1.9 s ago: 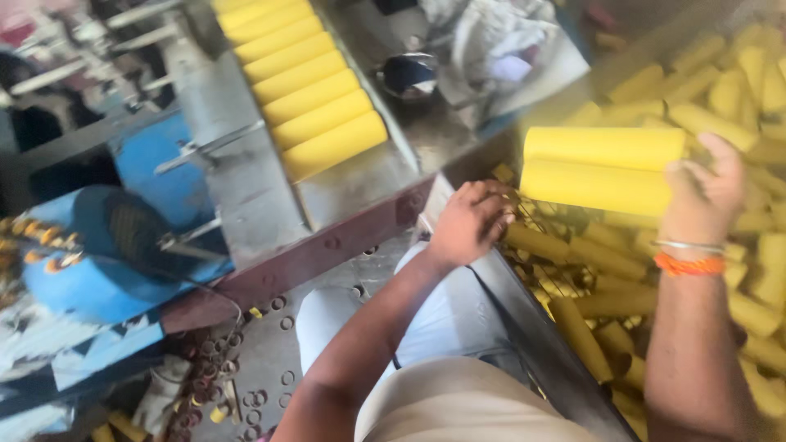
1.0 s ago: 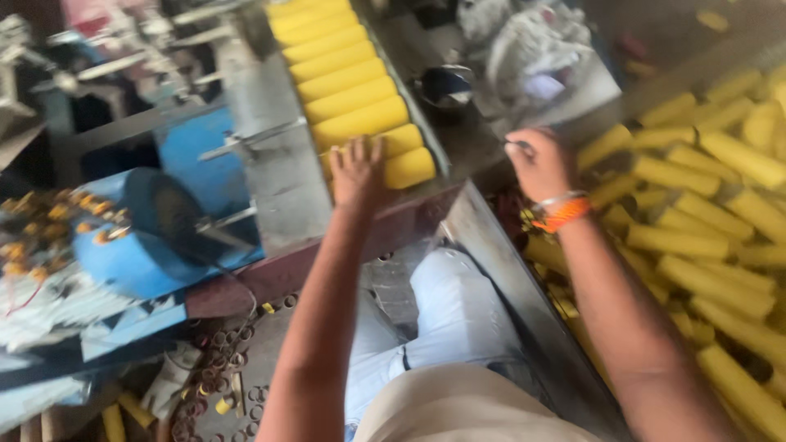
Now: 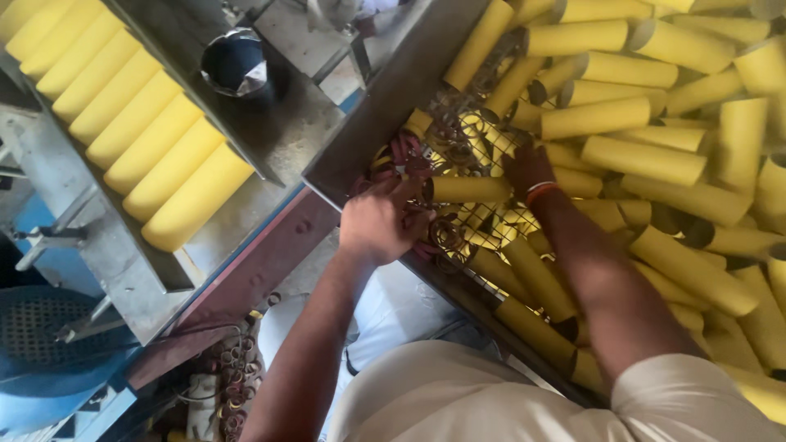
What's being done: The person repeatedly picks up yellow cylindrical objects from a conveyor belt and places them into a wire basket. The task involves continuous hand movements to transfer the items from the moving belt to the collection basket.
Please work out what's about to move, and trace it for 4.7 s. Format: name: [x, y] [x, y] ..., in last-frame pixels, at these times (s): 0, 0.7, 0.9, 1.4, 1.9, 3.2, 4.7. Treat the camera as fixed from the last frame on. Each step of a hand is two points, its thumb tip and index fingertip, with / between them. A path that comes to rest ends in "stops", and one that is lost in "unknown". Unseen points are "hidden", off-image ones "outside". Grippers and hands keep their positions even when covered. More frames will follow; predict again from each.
pair of yellow tubes: [479, 189] [521, 167] [472, 203] [230, 233] [215, 221] [84, 125] [84, 125]
pair of yellow tubes: hidden hidden hidden hidden hidden [545, 168] [201, 210]
left hand: [429, 216]/[419, 181] [437, 218]/[419, 183] [413, 232]/[371, 164] [296, 280]/[167, 184] [267, 241]/[199, 182] [424, 228]/[410, 184] [266, 223]/[175, 168]
right hand: [512, 179]/[506, 157] [535, 149]/[538, 99] [534, 175]/[538, 125] [253, 233]/[234, 195] [223, 204]/[176, 172] [552, 132]/[590, 104] [219, 159]/[227, 153]

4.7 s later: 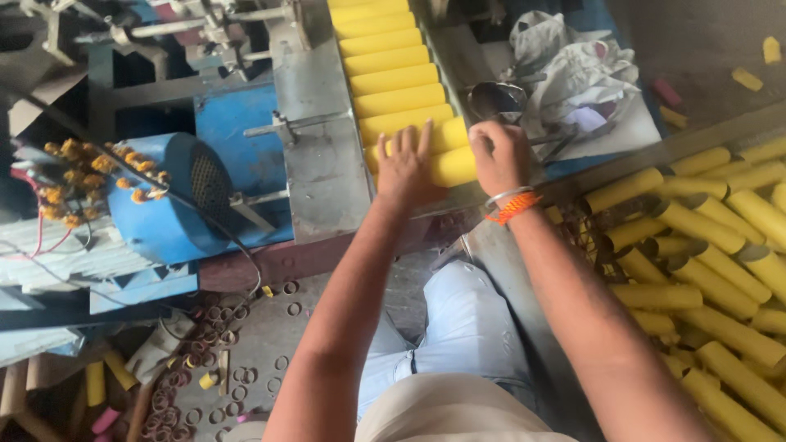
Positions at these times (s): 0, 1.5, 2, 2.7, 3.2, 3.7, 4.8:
pair of yellow tubes: [421, 157] [405, 107] stops
pair of yellow tubes: hidden [573, 297] [677, 221] [415, 164] [399, 126] stops
left hand: [448, 196]/[426, 121] [571, 267]/[577, 232] [580, 264]/[578, 251] [448, 203]/[431, 125] [491, 197]/[488, 136] [572, 261]/[572, 227] [547, 242]/[544, 204]
right hand: [473, 134]/[475, 134] [602, 295]/[610, 294] [744, 237]/[743, 226] [456, 142]/[461, 126] [623, 275]/[625, 271] [528, 335]/[515, 313] [721, 215]/[739, 179]

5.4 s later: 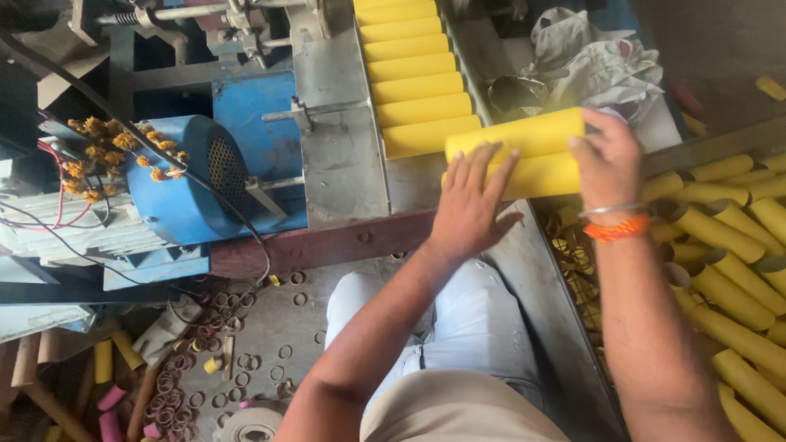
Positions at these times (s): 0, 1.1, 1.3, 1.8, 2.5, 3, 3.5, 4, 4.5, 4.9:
pair of yellow tubes: [516, 157] [426, 55] [426, 55] [426, 55] [426, 55] [426, 55] [426, 55] [426, 55] [426, 55] hidden
pair of yellow tubes: hidden [612, 252] [612, 252] [615, 280] [681, 271] [571, 155] [444, 145] [427, 116] stops
pair of yellow tubes: hidden hidden hidden hidden hidden hidden hidden [565, 337] [561, 346] [600, 319]
left hand: [520, 217]/[514, 151] [571, 227]/[565, 199] [569, 226]/[559, 203] [574, 219]/[557, 207] [587, 227]/[577, 206] [565, 212]/[556, 126] [452, 185]/[444, 118] [591, 269]/[601, 226] [581, 261]/[582, 238] [592, 263]/[582, 239]
right hand: [570, 143]/[578, 115] [618, 313]/[624, 304] [590, 306]/[588, 305] [615, 262]/[613, 251] [686, 265]/[692, 255] [614, 154]/[624, 132] [548, 158]/[548, 152] [571, 312]/[571, 297] [524, 332]/[525, 329] [620, 301]/[619, 298]

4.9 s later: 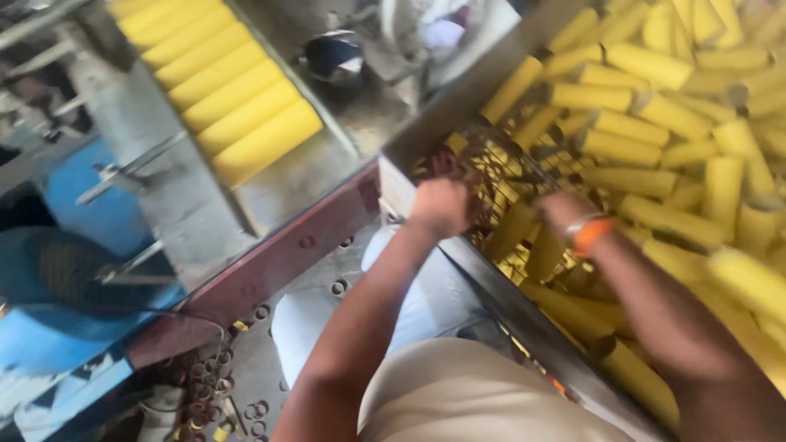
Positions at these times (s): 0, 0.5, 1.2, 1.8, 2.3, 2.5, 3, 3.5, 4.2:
pair of yellow tubes: [528, 239] [462, 124] [282, 167] [255, 139] stops
pair of yellow tubes: hidden hidden hidden [479, 144] [488, 136] [499, 152] [522, 183] [350, 149] [257, 182]
left hand: [484, 204]/[470, 182] [417, 239]/[399, 227] [328, 177]/[276, 118] [444, 175]/[430, 130] [458, 175]/[446, 157] [452, 177]/[437, 166] [470, 170]/[454, 145] [330, 212]/[303, 193] [314, 196]/[263, 137]
right hand: [538, 215]/[538, 211] [536, 96]/[542, 60] [311, 125]/[306, 119] [507, 205]/[517, 188] [462, 142]/[473, 120] [493, 123]/[498, 110] [546, 167]/[548, 153] [455, 84]/[456, 47] [307, 130]/[305, 115]

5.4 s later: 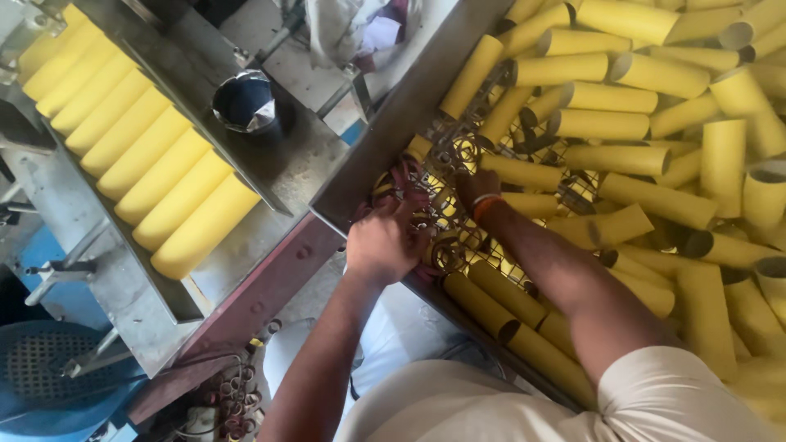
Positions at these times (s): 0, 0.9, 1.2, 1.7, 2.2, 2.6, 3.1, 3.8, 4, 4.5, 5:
pair of yellow tubes: [521, 187] [459, 172] [294, 248] [227, 235] [193, 218] stops
pair of yellow tubes: hidden hidden hidden hidden hidden [496, 221] [476, 201] [477, 151] [353, 179] [204, 256] [212, 243]
left hand: [429, 233]/[419, 203] [395, 263]/[349, 205] [312, 315]/[209, 273] [277, 249]/[205, 201] [271, 248]/[232, 199] [428, 231]/[418, 195] [427, 223]/[423, 197] [385, 284]/[357, 253] [333, 315]/[291, 301] [275, 255]/[211, 232] [277, 246]/[221, 218]
right hand: [464, 186]/[465, 186] [550, 138]/[534, 124] [396, 148]/[392, 145] [273, 187]/[264, 182] [500, 164]/[498, 153] [483, 212]/[499, 181] [478, 199]/[487, 185] [562, 130]/[580, 79] [432, 137]/[430, 90] [232, 192]/[214, 178] [463, 167]/[462, 153]

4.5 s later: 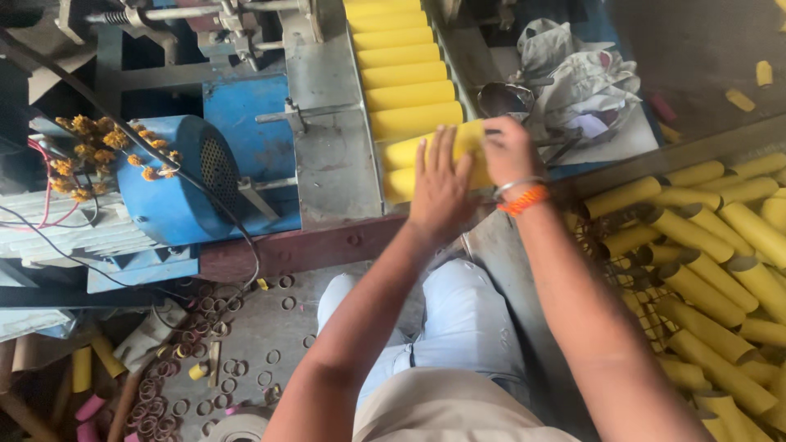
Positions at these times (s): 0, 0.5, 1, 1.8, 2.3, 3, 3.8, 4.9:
pair of yellow tubes: [440, 162] [441, 159] [435, 117] stops
pair of yellow tubes: hidden hidden [557, 338] [560, 339] [622, 362] [521, 143] [439, 127] [439, 127]
left hand: [482, 197]/[468, 150] [466, 196]/[455, 149] [581, 274]/[580, 236] [586, 271]/[589, 231] [584, 278]/[569, 252] [534, 201]/[532, 126] [563, 225]/[555, 189] [580, 257]/[556, 239]
right hand: [486, 138]/[484, 122] [602, 243]/[605, 234] [568, 338]/[582, 326] [568, 369]/[585, 345] [665, 337]/[672, 330] [577, 124]/[587, 103] [595, 310]/[605, 301] [577, 304]/[565, 296]

